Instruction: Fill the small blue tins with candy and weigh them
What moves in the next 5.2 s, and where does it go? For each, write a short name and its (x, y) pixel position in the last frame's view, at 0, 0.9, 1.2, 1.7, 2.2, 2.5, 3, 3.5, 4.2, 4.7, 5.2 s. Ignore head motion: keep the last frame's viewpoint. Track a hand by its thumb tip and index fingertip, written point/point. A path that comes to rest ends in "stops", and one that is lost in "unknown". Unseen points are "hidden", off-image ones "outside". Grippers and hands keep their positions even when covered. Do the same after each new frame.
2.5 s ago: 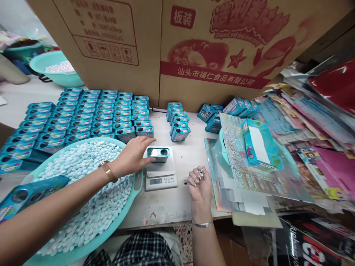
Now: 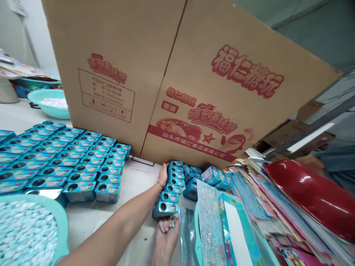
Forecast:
small blue candy tin: outside outside outside outside outside outside (104, 252) (104, 252) (112, 246) (111, 248) (106, 252)
right hand: (177, 215)/(173, 222) (164, 256)/outside outside outside (65, 244)/(69, 254) (144, 260)/outside (161, 239)/(158, 249) (157, 222)/(153, 233) (143, 220)/(135, 229) (138, 224)/(128, 235) (152, 225)/(148, 236)

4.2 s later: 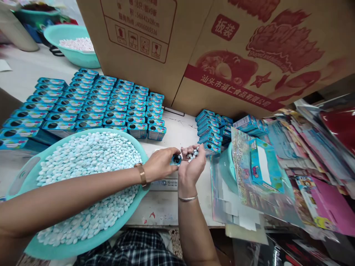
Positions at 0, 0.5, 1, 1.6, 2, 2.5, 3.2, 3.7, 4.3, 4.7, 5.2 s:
small blue candy tin: (175, 159) (175, 159) (175, 160) (174, 161) (176, 160) (180, 163) (196, 172) (196, 172) (190, 167) (212, 173) (228, 180)
left hand: (177, 166)/(181, 155) (176, 165)/(181, 155) (176, 166)/(179, 151) (174, 168)/(180, 149) (170, 171)/(182, 158) (180, 161)/(183, 158) (198, 165)/(199, 151) (174, 175)/(174, 150) (176, 169)/(178, 150) (202, 161)/(201, 153) (203, 169)/(213, 147)
right hand: (202, 145)/(196, 149) (199, 146)/(193, 151) (208, 148)/(206, 153) (213, 154)/(213, 159) (213, 152)/(210, 159) (208, 155)/(207, 160) (207, 163)/(209, 166) (212, 169)/(213, 171) (210, 169)/(211, 171) (227, 189)/(227, 190) (224, 185)/(223, 186)

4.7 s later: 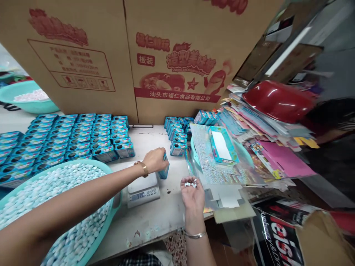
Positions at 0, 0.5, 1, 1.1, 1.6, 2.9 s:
small blue candy tin: (164, 167) (167, 167) (164, 177) (164, 175) (169, 163) (178, 155)
left hand: (166, 162)/(165, 155) (162, 167)/(167, 146) (150, 176)/(166, 154) (150, 176)/(165, 152) (171, 154)/(166, 153) (168, 127)/(172, 129)
right hand: (196, 178)/(196, 179) (191, 175)/(190, 177) (173, 165)/(172, 166) (174, 164)/(173, 166) (195, 182)/(195, 184) (195, 186)/(193, 188)

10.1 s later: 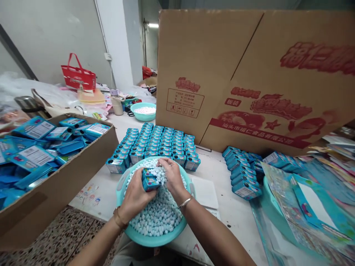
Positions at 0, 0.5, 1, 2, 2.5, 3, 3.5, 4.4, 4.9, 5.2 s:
small blue candy tin: (150, 175) (148, 173) (145, 175) (149, 179) (151, 168) (148, 171) (146, 172) (133, 185) (147, 189) (147, 176)
small blue candy tin: (151, 183) (149, 184) (147, 188) (152, 186) (152, 178) (149, 181) (147, 183) (126, 199) (147, 196) (149, 187)
left hand: (155, 188)/(148, 168) (152, 189)/(145, 168) (155, 191)/(145, 172) (150, 190)/(150, 174) (155, 184)/(149, 166) (152, 185)/(147, 165) (152, 187)/(147, 167) (134, 208)/(129, 177) (142, 197)/(150, 181) (152, 190)/(148, 169)
right hand: (160, 159)/(159, 163) (160, 157)/(156, 162) (160, 156)/(155, 162) (155, 165)/(152, 169) (158, 156)/(157, 160) (156, 155)/(153, 158) (154, 157)/(151, 160) (172, 172)/(171, 167) (159, 176)/(158, 173) (155, 163)/(152, 165)

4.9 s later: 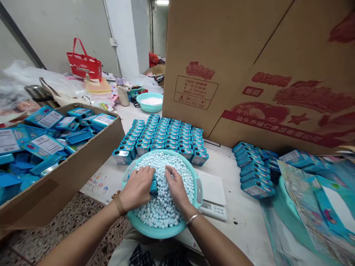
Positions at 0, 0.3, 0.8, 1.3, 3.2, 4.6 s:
small blue candy tin: (153, 181) (153, 168) (153, 168) (155, 173) (221, 176) (220, 177)
small blue candy tin: (153, 189) (155, 181) (153, 182) (152, 187) hidden hidden
left hand: (148, 190)/(156, 175) (158, 184)/(154, 162) (162, 187)/(154, 164) (161, 195)/(153, 166) unknown
right hand: (166, 170)/(165, 166) (161, 156)/(158, 158) (162, 155)/(155, 157) (173, 163)/(162, 157) (169, 179)/(165, 179) (229, 172)/(224, 172)

